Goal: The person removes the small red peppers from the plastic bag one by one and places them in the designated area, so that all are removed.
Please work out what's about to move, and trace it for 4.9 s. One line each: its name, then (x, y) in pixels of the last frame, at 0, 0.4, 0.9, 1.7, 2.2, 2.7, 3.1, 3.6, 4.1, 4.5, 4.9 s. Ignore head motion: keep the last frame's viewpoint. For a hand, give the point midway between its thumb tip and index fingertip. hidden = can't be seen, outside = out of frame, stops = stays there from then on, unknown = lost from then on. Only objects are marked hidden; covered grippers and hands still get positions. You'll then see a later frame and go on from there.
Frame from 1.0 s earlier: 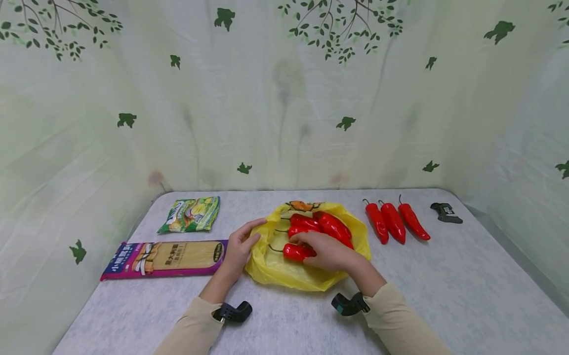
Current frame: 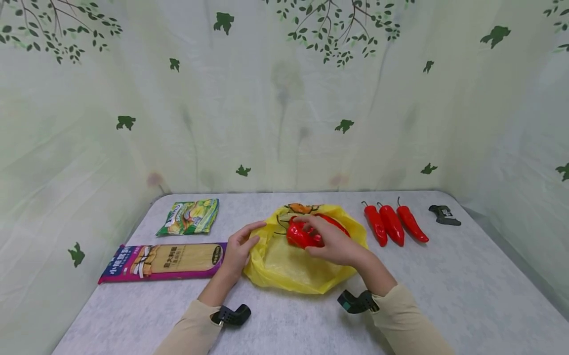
red pepper: (306, 236) (308, 229) (325, 229) (348, 233) (367, 231) (375, 227) (381, 228) (386, 235) (389, 250) (393, 262) (392, 266)
right hand: (292, 236) (294, 227) (311, 222) (334, 226) (354, 220) (361, 217) (368, 215) (371, 220) (372, 231) (375, 244) (376, 249)

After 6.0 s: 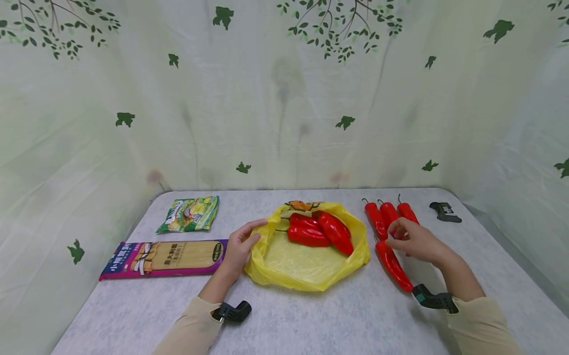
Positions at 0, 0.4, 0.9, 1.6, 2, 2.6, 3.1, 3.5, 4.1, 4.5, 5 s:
right hand: (378, 241) (375, 227) (358, 214) (325, 215) (322, 216) (316, 223) (312, 231) (311, 234) (310, 236) (310, 230) (315, 218)

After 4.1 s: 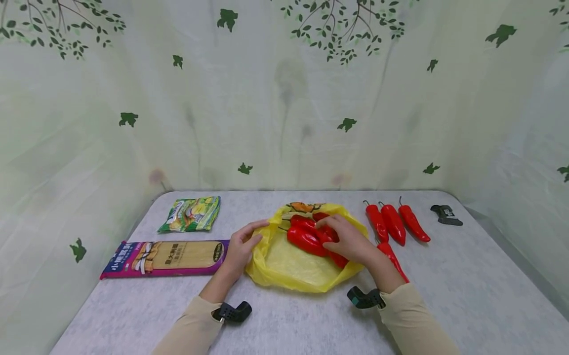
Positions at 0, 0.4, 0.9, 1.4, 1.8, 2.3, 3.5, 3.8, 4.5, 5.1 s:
red pepper: (331, 241) (331, 240) (335, 230) (353, 224) (368, 222) (393, 226) (409, 248) (411, 257) (408, 264) (409, 263)
right hand: (311, 238) (311, 231) (316, 220) (334, 212) (351, 210) (377, 209) (390, 232) (391, 237) (391, 240) (379, 221)

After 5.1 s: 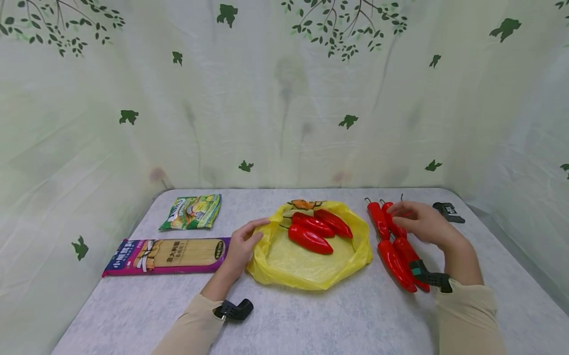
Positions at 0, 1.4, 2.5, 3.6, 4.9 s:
right hand: (381, 218) (320, 218) (292, 238) (293, 248) (294, 238)

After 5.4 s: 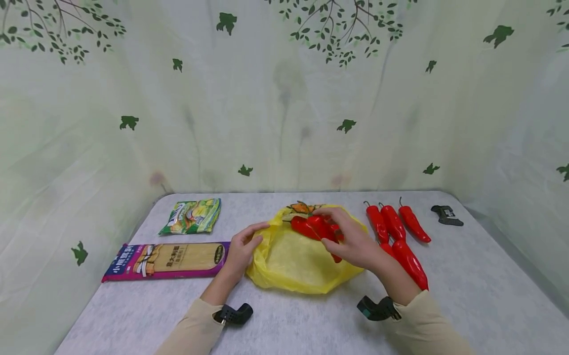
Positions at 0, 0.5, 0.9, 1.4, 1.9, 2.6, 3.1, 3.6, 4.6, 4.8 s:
red pepper: (325, 235) (358, 229) (383, 228) (402, 233) (421, 243) (423, 251) (426, 255) (429, 258) (428, 264) (428, 264)
right hand: (310, 228) (343, 218) (369, 215) (387, 217) (399, 223) (402, 233) (405, 239) (407, 242) (409, 229) (405, 219)

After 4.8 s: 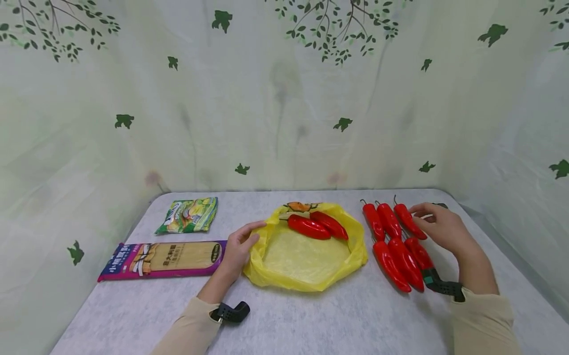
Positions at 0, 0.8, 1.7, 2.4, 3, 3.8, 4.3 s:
red pepper: (309, 228) (309, 228) (309, 228) (305, 226) (303, 227) (301, 244) (301, 245)
right hand: (401, 217) (353, 213) (306, 225) (292, 228) (289, 230) (287, 246) (286, 246)

